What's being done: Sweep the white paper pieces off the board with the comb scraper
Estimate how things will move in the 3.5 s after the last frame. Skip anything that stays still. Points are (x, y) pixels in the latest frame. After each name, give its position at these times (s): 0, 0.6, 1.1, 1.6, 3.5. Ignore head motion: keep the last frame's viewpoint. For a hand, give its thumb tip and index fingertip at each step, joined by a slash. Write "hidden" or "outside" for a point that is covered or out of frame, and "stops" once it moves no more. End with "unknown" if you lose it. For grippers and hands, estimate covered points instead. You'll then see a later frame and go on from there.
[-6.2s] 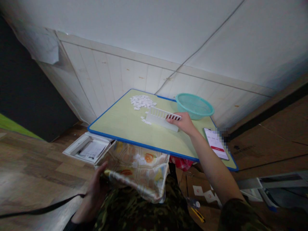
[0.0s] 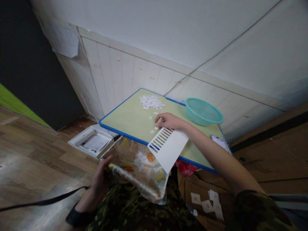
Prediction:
white slotted comb scraper: (168, 147) (169, 115) (163, 128) (161, 130) (170, 119)
small bunch of white paper pieces: (154, 130) (154, 130) (151, 140) (146, 144) hidden
right hand: (156, 126)/(156, 124) (180, 98)/(181, 109) (174, 110)/(176, 120) (173, 111)/(177, 122) (177, 112)/(178, 112)

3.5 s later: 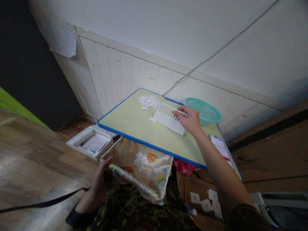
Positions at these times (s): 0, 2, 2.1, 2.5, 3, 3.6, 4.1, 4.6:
white slotted comb scraper: (169, 119) (176, 122) (179, 124) (184, 126) (182, 126) (186, 134) (184, 130) (175, 142)
right hand: (175, 112)/(176, 112) (182, 114)/(184, 115) (185, 115)/(187, 116) (189, 116)/(190, 117) (189, 116)/(190, 118) (190, 122)/(193, 124) (190, 121)/(192, 122) (183, 136)/(186, 136)

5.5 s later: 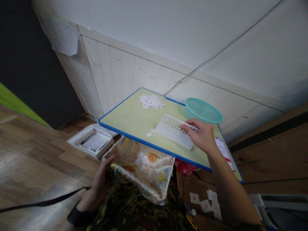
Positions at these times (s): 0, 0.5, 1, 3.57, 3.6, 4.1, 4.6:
white slotted comb scraper: (175, 132) (172, 134) (174, 134) (173, 134) (174, 132) (164, 167) (163, 168)
right hand: (183, 126)/(183, 125) (180, 128)/(181, 128) (181, 128)/(182, 128) (184, 129)/(184, 129) (185, 127)/(186, 128) (153, 139)/(152, 136) (150, 143)/(152, 141)

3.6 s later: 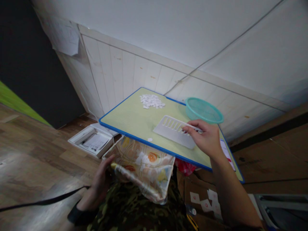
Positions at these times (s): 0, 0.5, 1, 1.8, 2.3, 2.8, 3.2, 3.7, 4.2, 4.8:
white slotted comb scraper: (175, 132) (165, 167) (163, 168) (170, 136) (178, 140) (175, 137) (174, 116) (172, 110) (167, 106) (159, 107)
right hand: (186, 127)/(186, 127) (153, 139)/(152, 135) (151, 142)/(152, 141) (171, 122)/(177, 127) (176, 126)/(181, 131) (179, 122)/(183, 127) (180, 111)/(181, 113) (178, 108)/(175, 104) (171, 104)/(169, 100) (165, 108)/(162, 105)

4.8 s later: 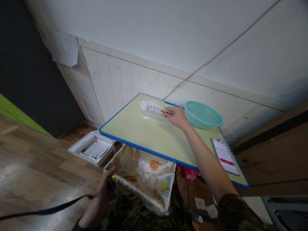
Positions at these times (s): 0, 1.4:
white slotted comb scraper: (158, 114) (168, 118)
patterned plastic food tray: (143, 176) (152, 176)
left hand: (118, 169)/(122, 168) (127, 165)/(130, 160)
right hand: (164, 114)/(161, 111) (172, 116)/(169, 112)

